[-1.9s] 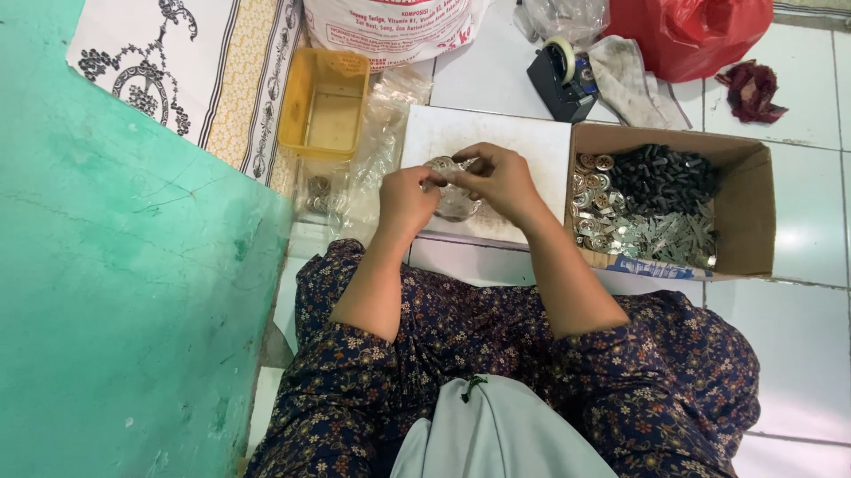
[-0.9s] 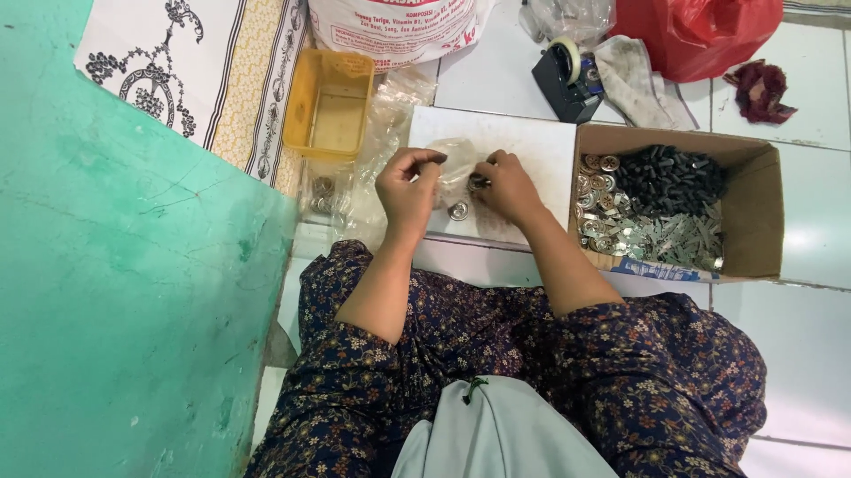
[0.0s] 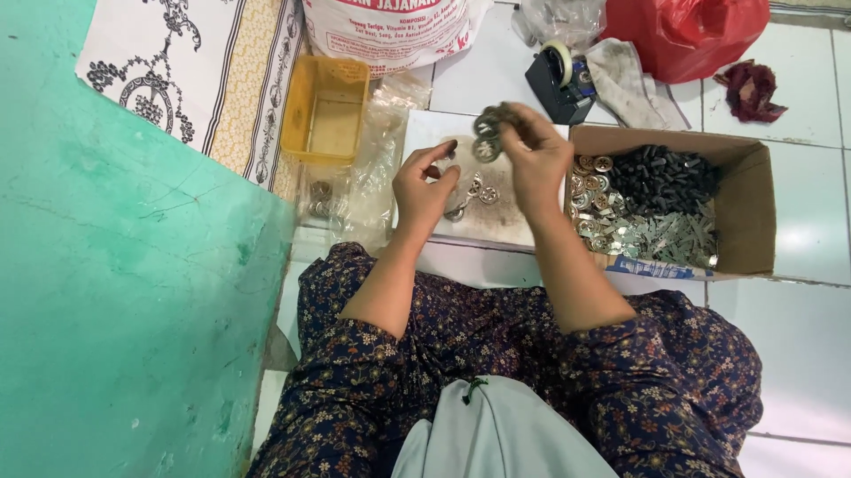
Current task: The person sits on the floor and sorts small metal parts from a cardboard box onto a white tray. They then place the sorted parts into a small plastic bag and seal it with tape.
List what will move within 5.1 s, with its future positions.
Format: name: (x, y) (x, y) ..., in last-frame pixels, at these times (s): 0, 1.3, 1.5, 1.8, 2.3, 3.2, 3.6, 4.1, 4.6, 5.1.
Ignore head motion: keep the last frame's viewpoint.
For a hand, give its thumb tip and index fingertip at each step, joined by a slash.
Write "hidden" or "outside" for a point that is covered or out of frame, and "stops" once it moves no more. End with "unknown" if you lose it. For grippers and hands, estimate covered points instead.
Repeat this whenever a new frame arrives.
small clear plastic bag: (452, 179) (453, 179) (443, 174) (449, 180) (438, 166) (448, 178) (447, 176) (453, 172) (447, 164) (451, 164)
bunch of round metal discs: (488, 134) (456, 157) hidden hidden hidden hidden hidden hidden hidden hidden
bunch of round metal discs: (484, 194) (484, 194) (484, 194) (484, 194) (484, 194) (484, 194) (494, 199) (500, 191) (489, 193) (463, 213)
left hand: (454, 172)/(452, 143) (444, 175)/(457, 151) (431, 174)/(420, 137) (444, 176)/(443, 169) (414, 145)/(421, 151) (439, 162)/(432, 168) (433, 167)/(424, 170) (438, 167)/(432, 170) (429, 158)/(424, 160) (429, 155)/(427, 155)
right hand: (500, 124)/(506, 104) (445, 173)/(460, 149) (458, 163)/(460, 147) (469, 169)/(462, 148) (449, 158)/(455, 120) (475, 197)/(466, 176) (495, 219)/(496, 192) (503, 199)/(506, 180) (478, 209)/(484, 189) (456, 228)/(465, 208)

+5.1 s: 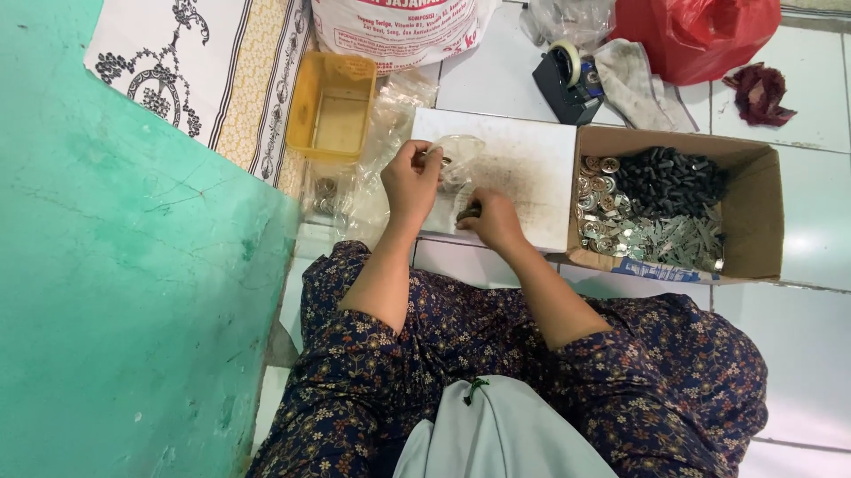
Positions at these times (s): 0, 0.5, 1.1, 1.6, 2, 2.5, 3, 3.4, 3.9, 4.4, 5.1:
small clear plastic bag: (457, 162) (474, 185) (470, 185) (479, 176) (474, 184) (469, 184) (487, 183) (476, 171) (486, 189) (483, 176) (479, 191)
bunch of round metal discs: (471, 211) (495, 153) (474, 169) hidden hidden hidden hidden hidden hidden hidden hidden
left hand: (435, 152)/(433, 152) (471, 166)/(469, 165) (458, 164)/(455, 153) (445, 168)/(446, 151) (447, 158)/(447, 163) (481, 199)/(446, 133) (491, 190)/(491, 187) (503, 162)/(463, 152) (472, 178)/(461, 173) (465, 145)/(461, 142) (450, 160)/(466, 156)
right hand: (460, 226)/(470, 207) (485, 155)/(491, 139) (480, 173)/(486, 150) (505, 144)/(503, 127) (500, 177)/(494, 174) (500, 164)/(502, 153) (486, 167)/(499, 154) (484, 163)/(503, 102) (512, 185)/(513, 178) (496, 155)/(498, 144) (481, 166)/(491, 158)

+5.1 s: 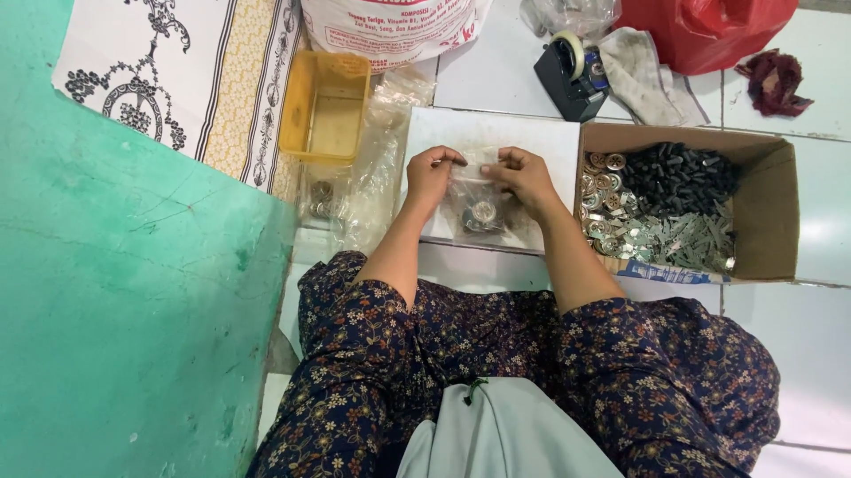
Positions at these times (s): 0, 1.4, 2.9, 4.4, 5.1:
left hand: (448, 165)/(465, 161) (468, 176)/(461, 171) (473, 182)/(463, 174) (470, 180)/(461, 173) (477, 177)/(471, 174)
right hand: (481, 171)/(491, 162) (496, 169)/(505, 151) (591, 84)/(604, 87) (606, 114)/(622, 115) (481, 177)/(484, 176)

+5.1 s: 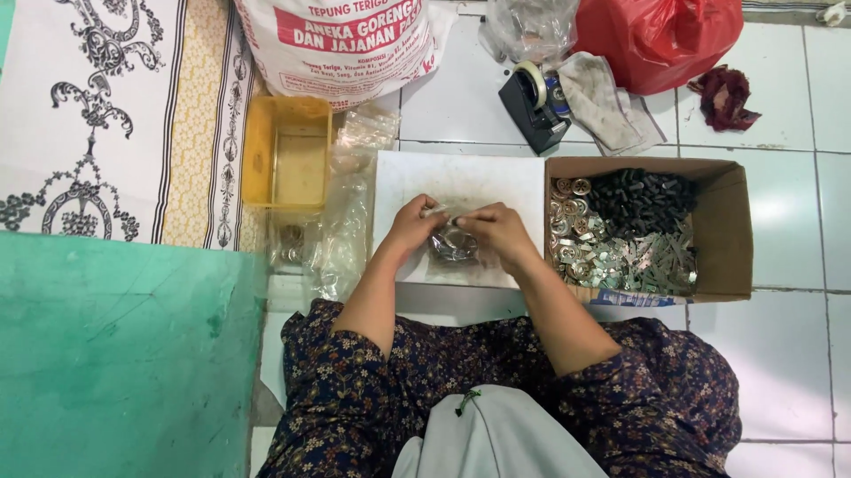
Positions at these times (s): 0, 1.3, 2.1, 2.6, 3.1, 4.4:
left hand: (449, 217)/(444, 212) (456, 218)/(450, 206) (446, 208)/(439, 186) (443, 210)/(446, 196) (436, 225)/(448, 215) (445, 228)/(450, 207)
right hand: (454, 225)/(456, 221) (450, 229)/(474, 190) (452, 228)/(463, 212) (458, 228)/(458, 220) (476, 260)/(474, 254) (454, 223)/(480, 200)

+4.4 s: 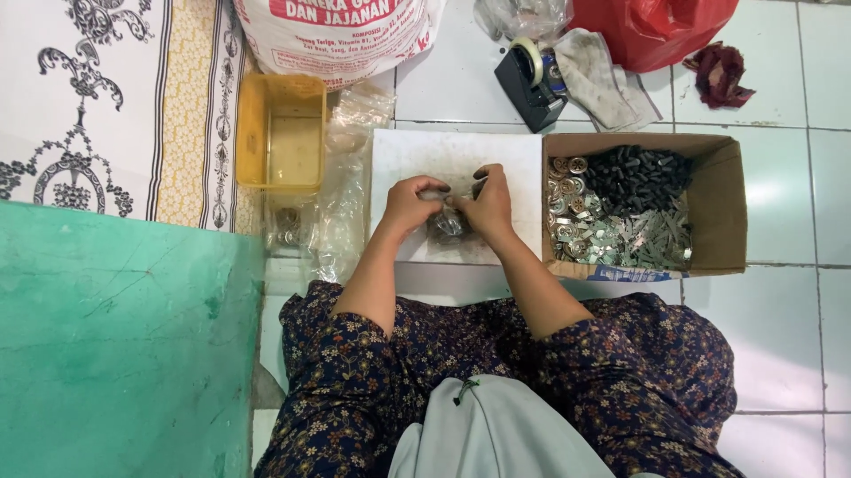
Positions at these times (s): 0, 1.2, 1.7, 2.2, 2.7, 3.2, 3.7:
small clear plastic bag: (449, 218) (482, 202) (471, 219) (473, 206) (467, 207) (386, 205) (264, 241)
left hand: (443, 207)/(447, 185) (452, 197)/(453, 168) (469, 204)/(447, 208) (443, 190)/(422, 186) (456, 187)/(443, 190) (384, 206)/(365, 187) (264, 248)/(234, 238)
right hand: (452, 202)/(478, 177) (485, 212)/(494, 188) (472, 230)/(489, 212) (498, 193)/(510, 188) (476, 201)/(491, 188) (389, 220)/(394, 185) (281, 244)/(266, 221)

